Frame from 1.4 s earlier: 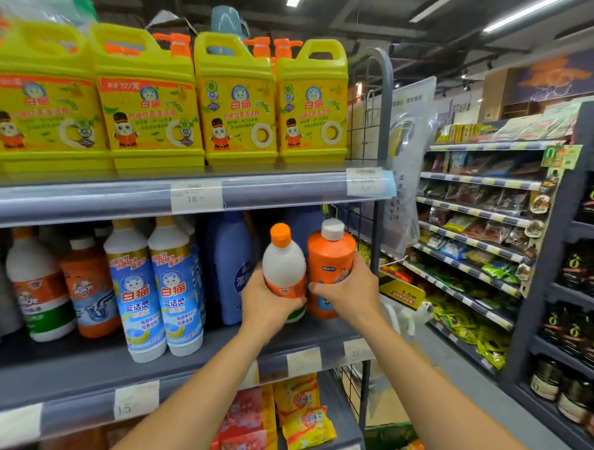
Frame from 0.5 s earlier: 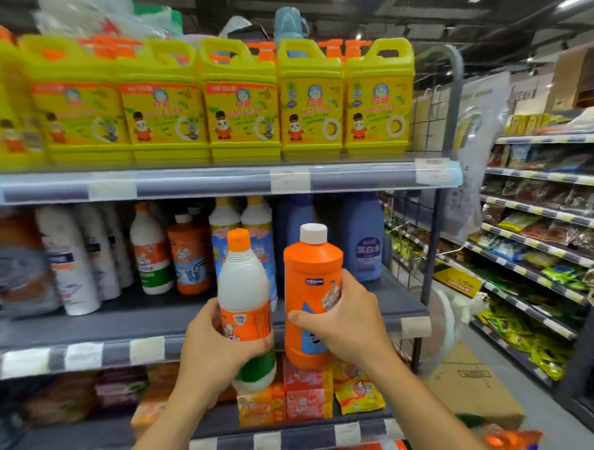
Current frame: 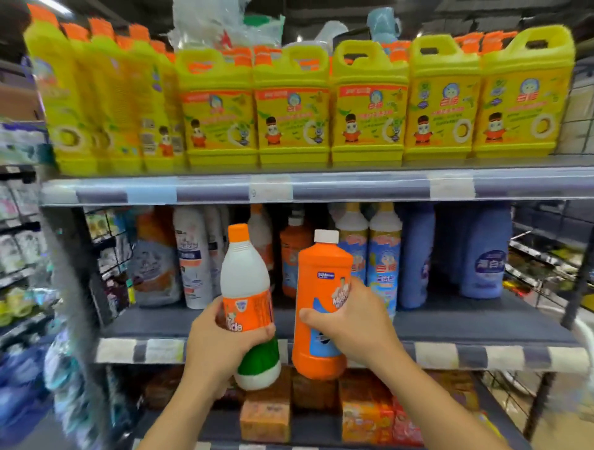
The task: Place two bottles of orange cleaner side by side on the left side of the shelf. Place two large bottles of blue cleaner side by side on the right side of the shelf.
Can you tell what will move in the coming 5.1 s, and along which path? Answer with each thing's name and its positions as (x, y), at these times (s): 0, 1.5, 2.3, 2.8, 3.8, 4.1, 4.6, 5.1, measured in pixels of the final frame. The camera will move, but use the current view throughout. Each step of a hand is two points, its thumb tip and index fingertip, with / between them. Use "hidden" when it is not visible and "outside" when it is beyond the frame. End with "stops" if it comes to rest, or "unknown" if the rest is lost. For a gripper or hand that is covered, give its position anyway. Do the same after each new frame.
white bottle with orange cap and orange-green label: (249, 306) (245, 263) (253, 264) (255, 260) stops
orange drain cleaner bottle with white cap: (323, 304) (298, 272) stops
left hand: (274, 332)/(251, 303) (265, 282)/(244, 265) (268, 303)/(253, 283) (269, 302)/(255, 279) (272, 303)/(257, 285) (263, 316)/(251, 304) (388, 361)/(370, 334) (489, 381)/(459, 343)
right hand: (301, 313)/(322, 291) (287, 320)/(309, 308) (285, 352)/(302, 320) (283, 314)/(303, 305) (292, 309)/(311, 300) (314, 326)/(322, 308) (430, 364)/(425, 334) (548, 392)/(528, 358)

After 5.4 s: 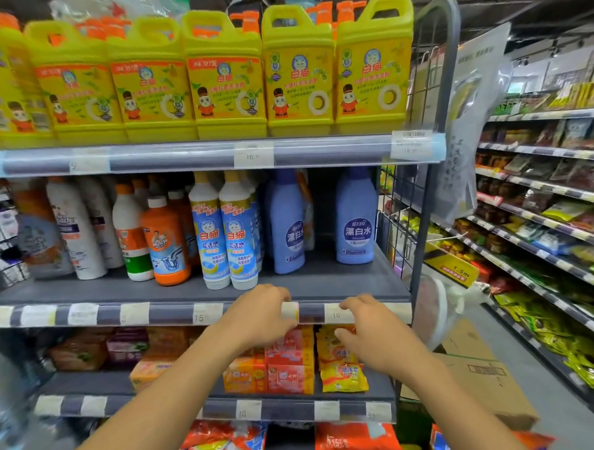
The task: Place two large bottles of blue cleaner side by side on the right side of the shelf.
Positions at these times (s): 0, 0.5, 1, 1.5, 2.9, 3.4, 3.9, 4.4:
large blue bleach bottle: (287, 223) (288, 221) (288, 221) (310, 224) (344, 235) (361, 225) (359, 220) (375, 213)
large blue bleach bottle: hidden hidden hidden (278, 215) (293, 213) (295, 221) (296, 226) (349, 229)
left hand: (296, 316)/(290, 295) (292, 293)/(286, 270) (303, 307)/(297, 275) (278, 285)/(286, 280) (313, 238)/(271, 237) (319, 248)/(282, 238) (325, 257)/(284, 244) (381, 265)/(334, 251)
right hand: (334, 325)/(337, 299) (278, 254)/(304, 235) (266, 248)/(300, 225) (292, 246)/(325, 231) (322, 254)/(361, 247) (337, 246)/(385, 237) (332, 247)/(377, 237) (380, 296)/(388, 289)

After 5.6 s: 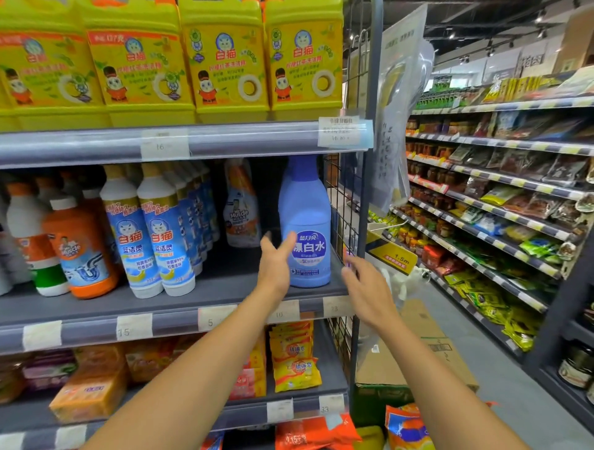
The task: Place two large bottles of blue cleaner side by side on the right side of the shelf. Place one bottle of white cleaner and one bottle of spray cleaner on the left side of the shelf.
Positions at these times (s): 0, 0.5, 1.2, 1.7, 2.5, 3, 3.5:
Mr Muscle spray bottle with orange trigger: (241, 204) (241, 204) (241, 204) (241, 204) (242, 205) (235, 221) (273, 284)
left hand: (295, 235)/(277, 235) (274, 220)/(306, 226) (263, 239)/(263, 240) (242, 297)/(238, 280) (244, 298)/(241, 268) (214, 271)/(211, 268) (228, 265)/(218, 258)
right hand: (342, 267)/(342, 254) (330, 223)/(307, 228) (308, 242)/(311, 232) (230, 241)/(247, 227) (227, 227)/(248, 217) (220, 233)/(234, 228) (252, 324)/(270, 302)

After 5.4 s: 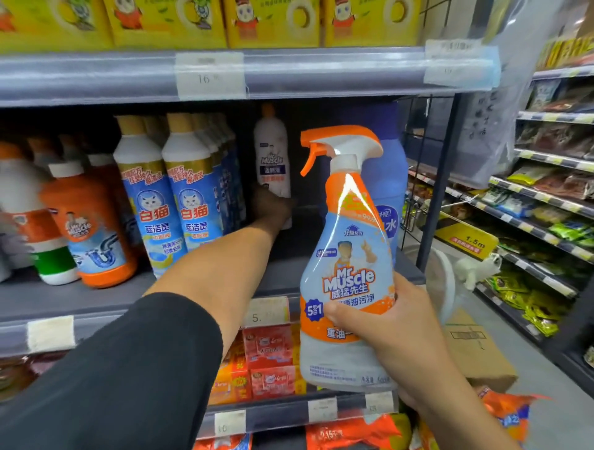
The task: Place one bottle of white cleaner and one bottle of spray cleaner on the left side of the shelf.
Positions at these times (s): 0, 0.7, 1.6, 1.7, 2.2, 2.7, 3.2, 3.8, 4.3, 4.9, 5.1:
Mr Muscle spray bottle with orange trigger: (347, 263) (376, 287) hidden hidden outside outside outside outside outside outside outside
white Mr Muscle toilet cleaner bottle: (272, 165) (280, 212) hidden hidden outside outside outside outside outside outside outside
left hand: (300, 198)/(270, 187) (311, 247)/(271, 231) outside outside outside outside outside outside outside outside outside
right hand: (323, 316)/(339, 282) (345, 339)/(359, 306) unknown

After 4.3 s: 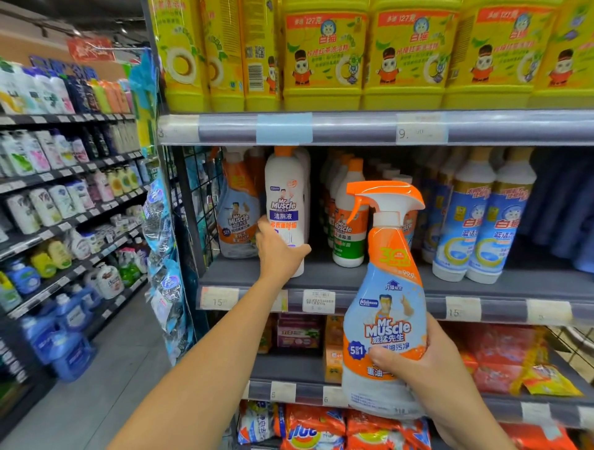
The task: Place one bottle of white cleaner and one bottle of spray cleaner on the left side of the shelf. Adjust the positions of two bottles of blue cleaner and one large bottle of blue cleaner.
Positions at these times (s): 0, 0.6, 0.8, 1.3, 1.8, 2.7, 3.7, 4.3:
Mr Muscle spray bottle with orange trigger: (386, 304) (333, 299) (279, 279) (230, 235) (224, 222) (231, 215) (239, 216) (228, 217)
left hand: (309, 247)/(276, 224) (266, 283)/(252, 263) (247, 298)/(237, 274) (240, 296)/(241, 280) (242, 311)/(233, 282) (198, 309)/(196, 281) (210, 316)/(207, 291) (322, 295)/(320, 267)
right hand: (369, 360)/(382, 313) (315, 358)/(333, 306) (261, 331)/(282, 288) (215, 268)/(231, 246) (209, 246)/(230, 229) (217, 245)/(238, 224) (232, 263)/(255, 244) (361, 270)/(369, 258)

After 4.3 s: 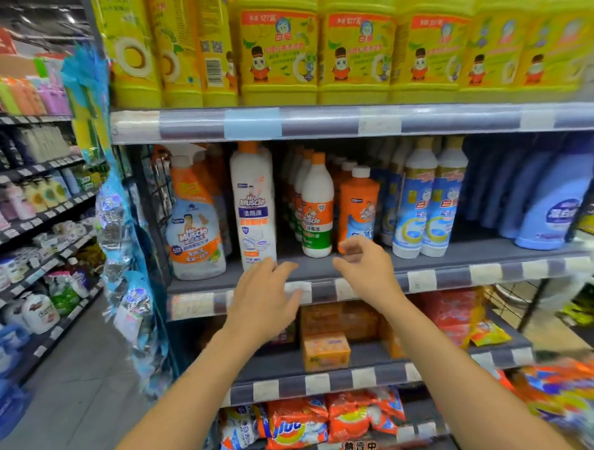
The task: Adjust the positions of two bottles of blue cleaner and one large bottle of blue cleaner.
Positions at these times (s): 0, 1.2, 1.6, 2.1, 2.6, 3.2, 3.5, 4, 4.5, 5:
blue-and-white cleaner bottle with gold cap: (415, 199) (415, 199) (415, 199) (415, 199) (405, 198) (406, 197) (409, 197) (427, 198) stops
left hand: (300, 286)/(294, 260) (341, 248)/(315, 238) (341, 252)/(315, 241) (421, 243)/(405, 225) (425, 250)/(397, 235) (424, 246)/(400, 233) (433, 246)/(401, 230) (539, 244)/(525, 224) (518, 195)/(508, 196) (518, 200)/(550, 202)
right hand: (333, 258)/(339, 246) (341, 248)/(366, 232) (342, 250)/(366, 233) (446, 230)/(464, 217) (428, 248)/(437, 235) (427, 245)/(437, 232) (433, 246)/(438, 231) (562, 241)/(561, 223) (561, 201)/(532, 204) (547, 202)/(534, 207)

